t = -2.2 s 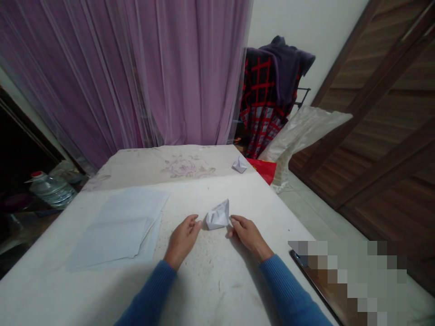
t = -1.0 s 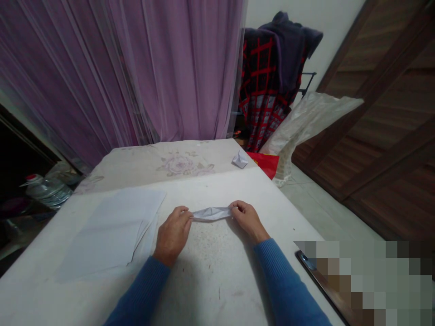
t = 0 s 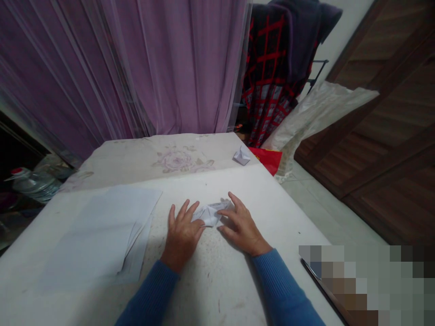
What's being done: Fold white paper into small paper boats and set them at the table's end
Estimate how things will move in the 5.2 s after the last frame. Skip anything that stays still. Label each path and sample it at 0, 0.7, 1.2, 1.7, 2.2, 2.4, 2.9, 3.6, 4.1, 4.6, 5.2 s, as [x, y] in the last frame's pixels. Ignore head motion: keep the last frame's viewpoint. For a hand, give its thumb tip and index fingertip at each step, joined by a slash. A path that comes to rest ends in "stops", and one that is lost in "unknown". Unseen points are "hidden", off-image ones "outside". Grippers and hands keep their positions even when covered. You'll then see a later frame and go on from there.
white folded paper boat: [211, 215] [204, 217] [208, 216] [207, 218] [204, 217] stops
left hand: [201, 225]/[203, 226] [192, 218]/[195, 210] [208, 238]/[207, 217] [208, 241]/[205, 217] [209, 244]/[206, 221] [208, 244]/[206, 222] [208, 244]/[205, 222] [205, 253]/[195, 227] [209, 249]/[198, 224] [200, 231]/[193, 223] [197, 220]/[196, 217]
right hand: [223, 226]/[217, 213] [211, 213]/[213, 206] [219, 206]/[216, 199] [212, 232]/[208, 215] [209, 237]/[205, 219] [209, 238]/[204, 221] [208, 238]/[204, 220] [213, 233]/[219, 214] [207, 239]/[205, 221] [220, 228]/[221, 213] [226, 226]/[223, 213]

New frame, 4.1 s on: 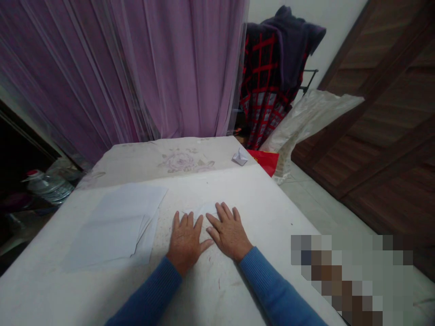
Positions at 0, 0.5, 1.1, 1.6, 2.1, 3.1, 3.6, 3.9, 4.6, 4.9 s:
white folded paper boat: [205, 211] [208, 209] [206, 211] [214, 222] [212, 230] [213, 232] stops
left hand: [211, 238]/[201, 217] [203, 222]/[196, 215] [200, 213]/[199, 211] [215, 227]/[212, 221] [213, 227]/[214, 220] [214, 229]/[209, 218] [209, 229]/[206, 215] [206, 228]/[202, 214] [209, 227]/[207, 216] [212, 228]/[209, 214]
right hand: [209, 229]/[207, 214] [220, 220]/[222, 208] [226, 218]/[224, 207] [218, 221]/[215, 207] [214, 226]/[210, 218] [213, 227]/[214, 214] [216, 228]/[218, 212] stops

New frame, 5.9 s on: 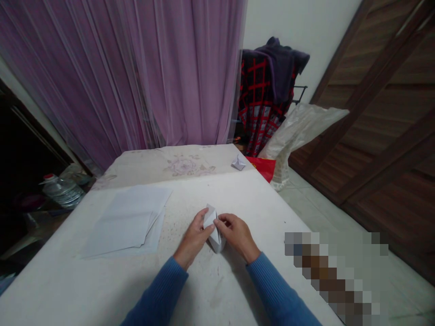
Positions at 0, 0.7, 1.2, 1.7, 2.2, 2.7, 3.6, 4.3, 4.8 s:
white folded paper boat: [214, 229] [215, 233] [216, 235] [208, 228] [209, 228] [209, 222] [214, 226] [211, 226] [209, 223]
left hand: [216, 224]/[209, 209] [217, 226]/[208, 209] [212, 225]/[208, 216] [211, 225]/[201, 210] [207, 229]/[202, 208] [203, 227]/[201, 204] [200, 226]/[196, 217] [207, 234]/[210, 237] [206, 233]/[208, 235]
right hand: [216, 220]/[215, 220] [222, 228]/[219, 224] [228, 229]/[223, 222] [219, 227]/[216, 220] [220, 226]/[215, 217] [218, 224]/[214, 215] [232, 225]/[230, 215] [213, 232]/[213, 220] [213, 230]/[215, 219]

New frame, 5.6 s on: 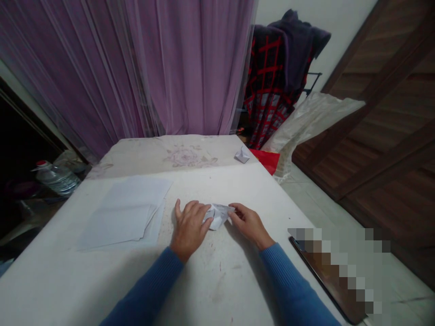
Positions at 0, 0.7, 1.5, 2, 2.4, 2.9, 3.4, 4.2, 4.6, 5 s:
white folded paper boat: [217, 216] [212, 216] [210, 216] [209, 217] [207, 212] [208, 214] [211, 213] [219, 216] [208, 216] [211, 215]
left hand: [210, 218]/[212, 209] [200, 232]/[203, 215] [195, 222]/[197, 222] [207, 229]/[209, 227] [203, 220]/[202, 223] [202, 212]/[197, 219] [203, 211]/[196, 217] [208, 226]/[209, 227] [189, 209]/[190, 204] [205, 229]/[213, 216]
right hand: [230, 211]/[228, 206] [238, 222]/[227, 202] [224, 219]/[221, 216] [215, 227]/[211, 224] [212, 220]/[214, 219] [218, 218]/[217, 212] [219, 215]/[221, 216] [232, 223]/[236, 201] [225, 219]/[223, 206] [222, 216]/[220, 207]

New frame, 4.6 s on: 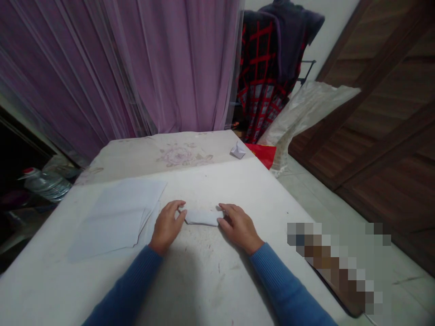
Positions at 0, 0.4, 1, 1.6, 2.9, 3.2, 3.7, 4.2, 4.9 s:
white folded paper boat: [204, 217] [208, 216] [202, 214] [196, 210] [195, 212] [196, 212] [195, 212] [200, 214] [201, 215]
left hand: [184, 211]/[185, 206] [201, 231]/[209, 216] [192, 218]/[195, 205] [188, 210]/[187, 204] [186, 217]/[192, 206] [189, 222]/[197, 209] [193, 219]/[196, 206] [195, 226]/[201, 222] [199, 225]/[199, 226]
right hand: [221, 219]/[219, 205] [219, 216]/[216, 207] [208, 224]/[208, 212] [209, 212]/[204, 210] [209, 217]/[198, 206] [212, 217]/[199, 207] [203, 215]/[200, 206] [209, 217]/[208, 217] [208, 219]/[206, 219]

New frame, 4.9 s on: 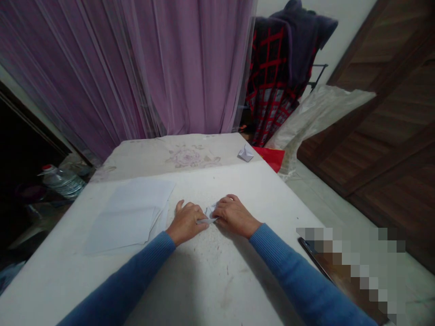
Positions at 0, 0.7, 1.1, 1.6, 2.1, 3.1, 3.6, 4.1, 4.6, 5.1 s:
white folded paper boat: [209, 215] [207, 209] [206, 211] [208, 211] [208, 211] [209, 214] [212, 216] [210, 220] [209, 222] [210, 226]
left hand: [207, 224]/[208, 226] [196, 211]/[198, 211] [193, 213]/[197, 200] [209, 236]/[207, 214] [207, 234]/[206, 214] [196, 222]/[195, 208] [198, 218]/[202, 214] [201, 228]/[200, 227] [199, 230]/[203, 230] [205, 234]/[208, 232]
right hand: [216, 219]/[214, 220] [220, 207]/[216, 202] [218, 210]/[215, 205] [218, 229]/[216, 213] [218, 230]/[215, 214] [225, 227]/[225, 214] [226, 221]/[223, 214] [224, 220]/[221, 221] [223, 221]/[214, 216] [210, 215]/[212, 215]

